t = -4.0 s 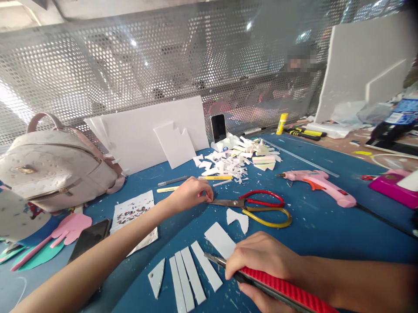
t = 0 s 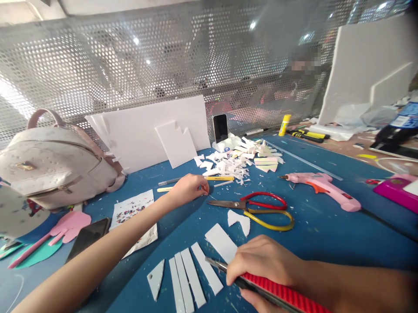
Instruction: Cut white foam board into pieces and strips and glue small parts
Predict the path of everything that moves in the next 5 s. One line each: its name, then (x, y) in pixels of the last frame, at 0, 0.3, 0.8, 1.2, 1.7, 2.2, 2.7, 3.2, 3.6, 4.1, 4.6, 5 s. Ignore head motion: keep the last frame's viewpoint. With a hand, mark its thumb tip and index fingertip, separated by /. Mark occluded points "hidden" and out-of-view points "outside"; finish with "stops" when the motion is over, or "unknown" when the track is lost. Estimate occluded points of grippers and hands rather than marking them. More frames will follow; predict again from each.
red utility knife: (274, 290) (275, 290) (273, 290) (272, 290) (272, 289) (273, 290) (273, 293) (263, 276) (227, 274) (219, 273) (228, 280) (230, 285)
left hand: (210, 193)/(207, 192) (206, 192)/(203, 192) (204, 194)/(202, 195) (200, 210)/(200, 214) (199, 215)/(199, 219) (199, 205)/(199, 210) (217, 159)/(228, 156) (169, 227)/(178, 205) outside/(168, 238) outside/(173, 238) (169, 287)/(183, 274) (177, 281)/(186, 271)
right hand: (247, 291)/(232, 284) (247, 292)/(231, 283) (246, 292)/(231, 285) (246, 293)/(231, 284) (247, 291)/(229, 284) (247, 294)/(231, 285) (250, 294)/(232, 287) (229, 288)/(218, 258) (211, 311)/(196, 245) (203, 311)/(191, 248) (211, 295)/(199, 253) (209, 293)/(197, 259)

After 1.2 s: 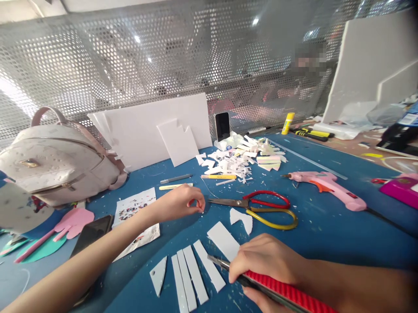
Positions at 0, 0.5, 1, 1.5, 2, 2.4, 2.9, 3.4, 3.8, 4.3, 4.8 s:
red utility knife: (276, 288) (275, 287) (277, 288) (277, 291) (266, 274) (229, 272) (222, 271) (231, 278) (233, 282) (239, 284) (239, 283)
bunch of white foam strips: (195, 274) (195, 274) (195, 274) (195, 274) (195, 274) (195, 274) (191, 278) (196, 279) (200, 280) stops
left hand: (202, 208)/(202, 212) (201, 213)/(201, 217) (201, 203)/(201, 208) (220, 158)/(231, 154) (172, 225)/(180, 203) outside/(170, 235) outside/(176, 235) (171, 284)/(185, 271) (180, 278)/(188, 268) (182, 283)/(195, 268) (185, 292)/(198, 259)
right hand: (248, 291)/(233, 282) (249, 289)/(232, 282) (250, 291)/(234, 282) (252, 292)/(234, 285) (232, 286)/(221, 255) (214, 308)/(198, 243) (205, 308)/(193, 245) (213, 292)/(201, 250) (211, 290)/(199, 256) (218, 289)/(206, 256) (215, 304)/(206, 253)

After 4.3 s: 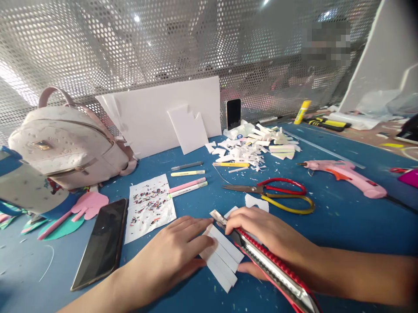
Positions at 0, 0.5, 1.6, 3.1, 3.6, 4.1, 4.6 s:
red utility knife: (265, 261) (264, 260) (288, 264) (301, 253) (325, 269) (293, 310) outside
bunch of white foam strips: (223, 256) (223, 259) (228, 266) (232, 267) (228, 266) (228, 270) (228, 271)
rectangular white foam piece: (231, 212) (231, 212) hidden (244, 227) stops
left hand: (208, 259)/(218, 247) (211, 267)/(221, 238) (227, 303)/(213, 239) (226, 298)/(241, 271) (222, 287)/(231, 269) (228, 297)/(230, 265) (226, 297)/(232, 271)
right hand: (242, 265)/(229, 236) (240, 278)/(229, 234) (242, 253)/(233, 216) (256, 231)/(250, 207) (260, 257)/(253, 242) (264, 292)/(243, 275) (271, 292)/(244, 274)

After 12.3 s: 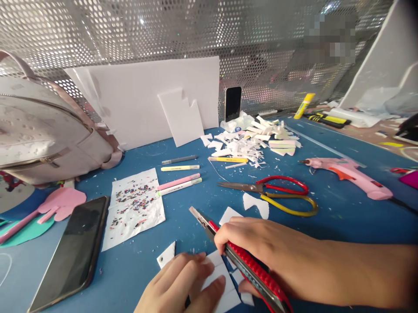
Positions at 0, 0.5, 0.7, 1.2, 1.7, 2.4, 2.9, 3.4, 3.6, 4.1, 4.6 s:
red utility knife: (248, 265) (249, 267) (257, 237) (191, 188) (184, 205) (188, 201) stops
small white foam offcuts: (239, 278) (245, 286) (266, 271) (266, 271) (266, 271) (266, 271) (268, 279) (270, 282) (268, 284) (278, 273) (257, 158)
right hand: (246, 289)/(224, 261) (244, 275)/(228, 261) (238, 249)/(226, 229) (210, 194)/(206, 192) (200, 196)/(193, 193) (247, 208)/(238, 211) (274, 281)/(265, 282) (284, 293)/(275, 295) outside/(268, 295) (292, 286)/(282, 285) (254, 169)/(249, 168)

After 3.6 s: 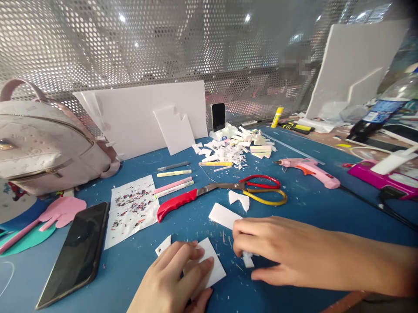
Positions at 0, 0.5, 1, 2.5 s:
bunch of white foam strips: (208, 263) (208, 263) (208, 264) (191, 241)
triangular white foam piece: (163, 245) (163, 245) (163, 245) (172, 252)
small white foam offcuts: (248, 258) (255, 249) (236, 159) hidden
left hand: (204, 277)/(213, 262) (203, 277)/(213, 264) (203, 279)/(215, 261) (169, 267)/(175, 225)
right hand: (257, 275)/(245, 262) (262, 254)/(254, 253) (234, 168)/(230, 168) (198, 249)/(179, 222)

